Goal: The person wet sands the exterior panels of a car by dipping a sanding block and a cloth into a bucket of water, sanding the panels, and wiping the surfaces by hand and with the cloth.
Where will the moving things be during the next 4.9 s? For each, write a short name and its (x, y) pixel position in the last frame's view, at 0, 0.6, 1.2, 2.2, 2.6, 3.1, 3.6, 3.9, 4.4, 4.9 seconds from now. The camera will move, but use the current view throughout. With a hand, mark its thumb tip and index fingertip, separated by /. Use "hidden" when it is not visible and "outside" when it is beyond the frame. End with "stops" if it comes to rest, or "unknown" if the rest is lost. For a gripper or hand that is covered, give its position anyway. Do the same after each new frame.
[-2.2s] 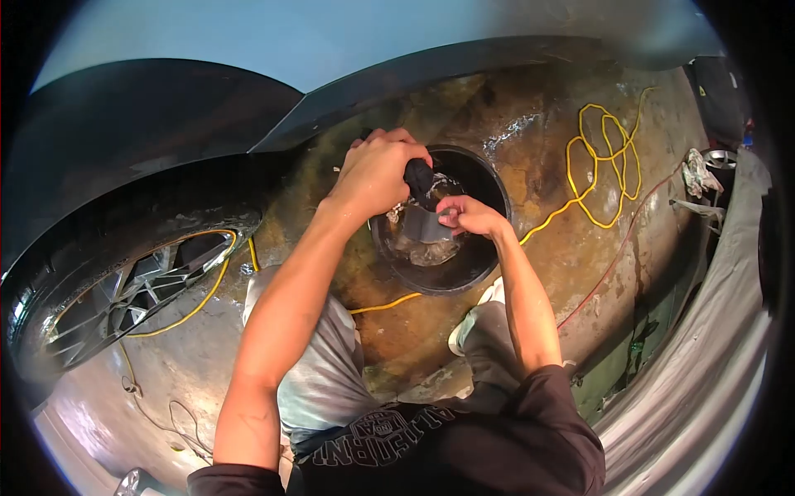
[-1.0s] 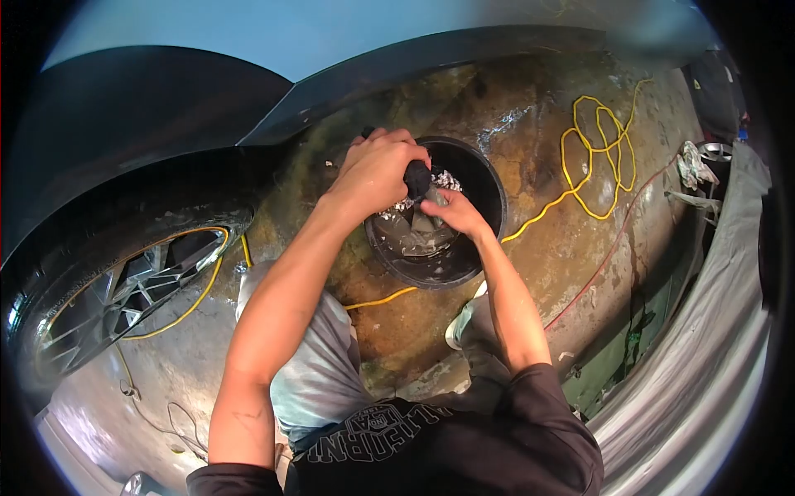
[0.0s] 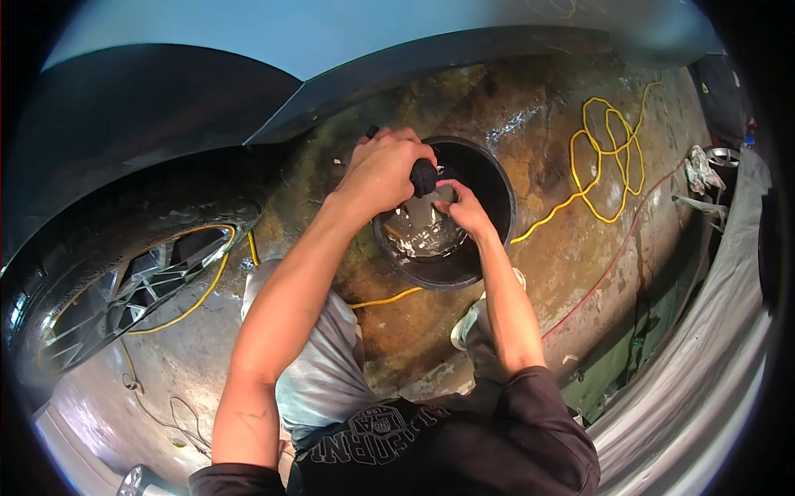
black cloth: (422, 175) (409, 171) (408, 171) (418, 175) (402, 199) (387, 204) (385, 208) (398, 216) hidden hidden
grey sanding block: (427, 210) (408, 227) (408, 227) (408, 214) (467, 190) (462, 183) (421, 195) (437, 219) hidden hidden
left hand: (396, 180)/(425, 165) (393, 177)/(419, 162) (390, 172)/(418, 162) (405, 181)/(428, 165) (412, 235)/(418, 219) (401, 239)/(398, 220) (402, 248)/(400, 232) (414, 257)/(418, 229) unknown
right hand: (432, 200)/(431, 191) (456, 186)/(455, 182) outside/(327, 495) (414, 223)/(416, 205) (458, 204)/(466, 177) (464, 183)/(465, 172) (429, 205)/(430, 198) (437, 213)/(449, 204) (664, 179)/(654, 138) unknown

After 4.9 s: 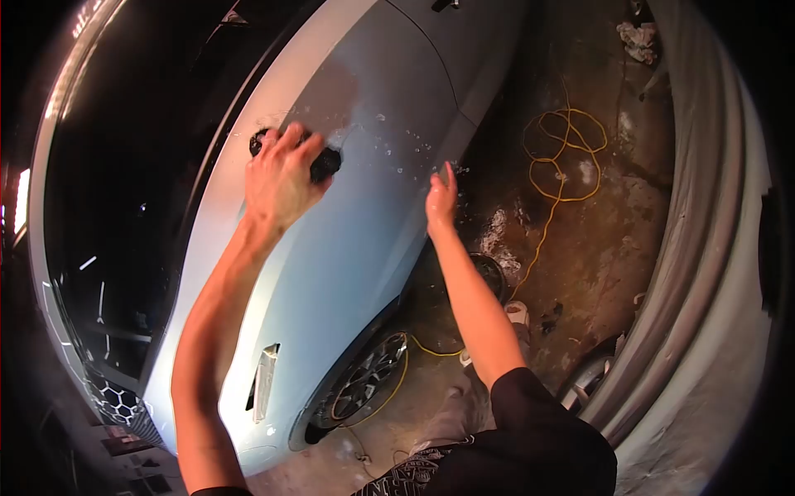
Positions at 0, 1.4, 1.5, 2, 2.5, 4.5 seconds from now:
black cloth: (313, 159) (279, 102) (278, 101) (308, 65) (307, 65) (290, 82)
grey sanding block: hidden hidden hidden (375, 180) (344, 224) hidden
left hand: (326, 175)/(323, 153) (281, 122)/(273, 81) (275, 117)/(278, 77) (295, 80)/(306, 39) (295, 81)/(302, 43) (286, 94)/(283, 54)
right hand: (432, 176)/(441, 165) (366, 145)/(389, 121) (351, 170)/(375, 146) (365, 179)/(388, 160) (317, 235)/(334, 202) (444, 148)/(457, 141)

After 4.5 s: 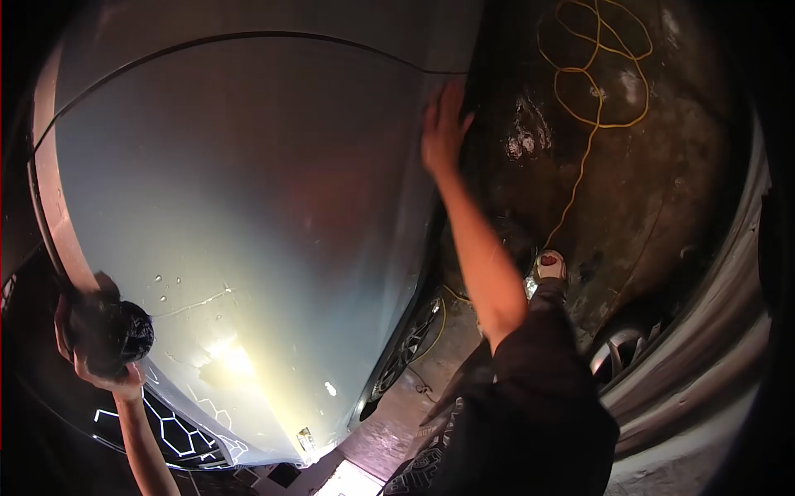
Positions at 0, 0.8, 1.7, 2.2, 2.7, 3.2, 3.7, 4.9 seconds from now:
grey sanding block: hidden hidden (328, 293) (275, 220) (299, 118) (279, 121) (339, 97) hidden
left hand: (126, 345)/(74, 332) (124, 346)/(68, 329) (115, 334)/(62, 326) (124, 337)/(68, 325) (114, 332)/(66, 326) (124, 339)/(78, 325) (123, 343)/(78, 327) (119, 354)/(70, 331)
right hand: (423, 126)/(444, 102) (309, 299)/(318, 249) (311, 322)/(324, 280) (256, 253)/(265, 177) (243, 191)/(285, 113) (282, 117)/(332, 67) (349, 93)/(377, 70) (434, 113)/(454, 94)

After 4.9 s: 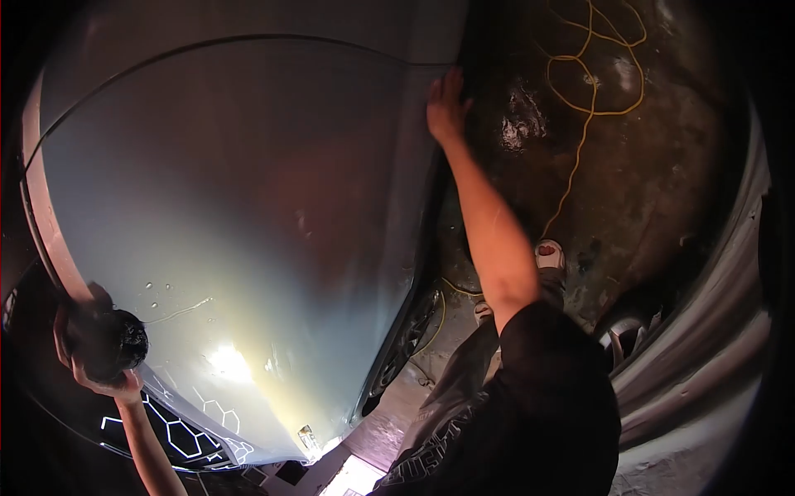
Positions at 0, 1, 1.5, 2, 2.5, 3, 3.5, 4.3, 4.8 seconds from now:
black cloth: (108, 341) (100, 337) (96, 344) (99, 328) (110, 327) (114, 328) (112, 327) (107, 332) (108, 333)
grey sanding block: hidden (302, 175) (273, 261) (241, 204) (312, 93) (291, 95) (331, 88) (381, 228) (315, 279)
left hand: (117, 361)/(69, 341) (113, 345)/(63, 335) (113, 353)/(60, 340) (111, 341)/(66, 330) (124, 344)/(83, 334) (124, 340)/(83, 329) (122, 343)/(80, 328) (121, 351)/(67, 332) (112, 338)/(73, 334)
right hand: (422, 106)/(443, 86) (274, 270)/(294, 206) (264, 307)/(281, 252) (231, 247)/(226, 174) (289, 72)/(331, 43) (291, 87)/(332, 47) (295, 104)/(330, 60) (373, 221)/(391, 187) (301, 297)/(316, 247)

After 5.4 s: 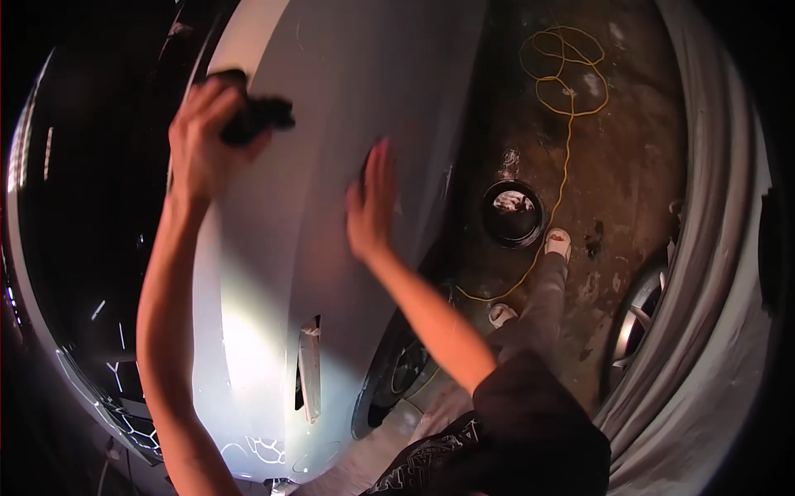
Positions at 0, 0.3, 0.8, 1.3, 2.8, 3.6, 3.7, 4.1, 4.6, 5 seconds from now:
black cloth: (252, 114) (289, 164) (219, 143) (217, 151) (217, 148) (209, 176) (210, 177) (188, 180) (201, 152) (209, 145)
grey sanding block: (370, 171) (346, 156) (383, 70) (334, 193) (378, 313) (348, 378) (351, 290) (343, 291) (355, 323) (389, 308)
left hand: (261, 132)/(247, 112) (281, 184)/(278, 172) (222, 172)/(194, 124) (226, 181)/(194, 135) (217, 161)/(188, 122) (221, 187)/(187, 135) (223, 187)/(187, 135) (220, 182)/(182, 128) (214, 156)/(186, 118) (214, 153)/(187, 114)
right hand: (347, 198)/(377, 158) (322, 174)/(356, 135) (336, 142)/(354, 99) (303, 277)/(304, 226) (368, 314)/(385, 286) (334, 384)/(334, 355) (332, 323)/(338, 286) (326, 351)/(325, 321) (326, 357)/(344, 329) (371, 325)/(389, 298)

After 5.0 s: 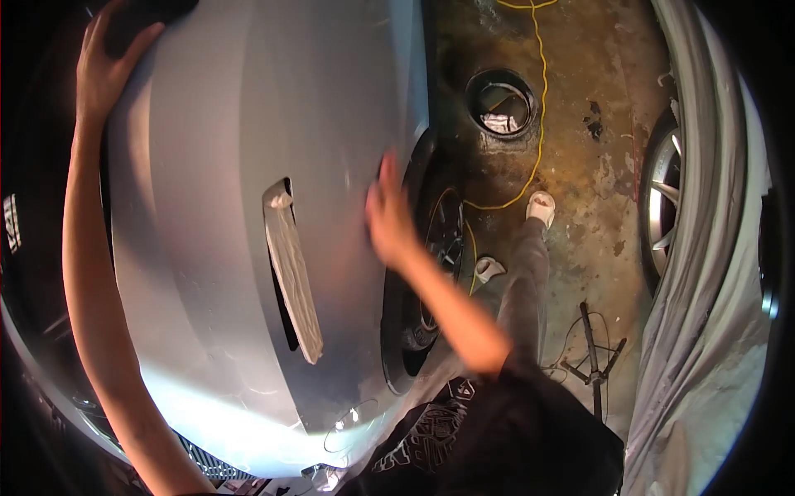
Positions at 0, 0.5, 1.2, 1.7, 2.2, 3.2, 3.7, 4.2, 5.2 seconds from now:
black cloth: (147, 15) (145, 16) (125, 32) (229, 236) (168, 312) (173, 279) (172, 285) (174, 283) (185, 304)
grey sanding block: (385, 181) (367, 298) (340, 97) (335, 276) (335, 242) (362, 275) (355, 331) (369, 281) (314, 365)
left hand: (150, 20)/outside (150, 19)/outside (156, 21)/outside (228, 235)/(210, 235) (171, 317)/(143, 317) (184, 295)/(135, 266) (178, 294)/(133, 267) (183, 286)/(135, 273) (186, 302)/(140, 291)
right hand: (367, 208)/(382, 171) (347, 301)/(361, 254) (323, 154)/(339, 99) (320, 316)/(314, 273) (316, 274)/(327, 220) (348, 282)/(369, 239) (339, 333)/(351, 292) (356, 301)/(366, 260) (306, 399)/(297, 375)

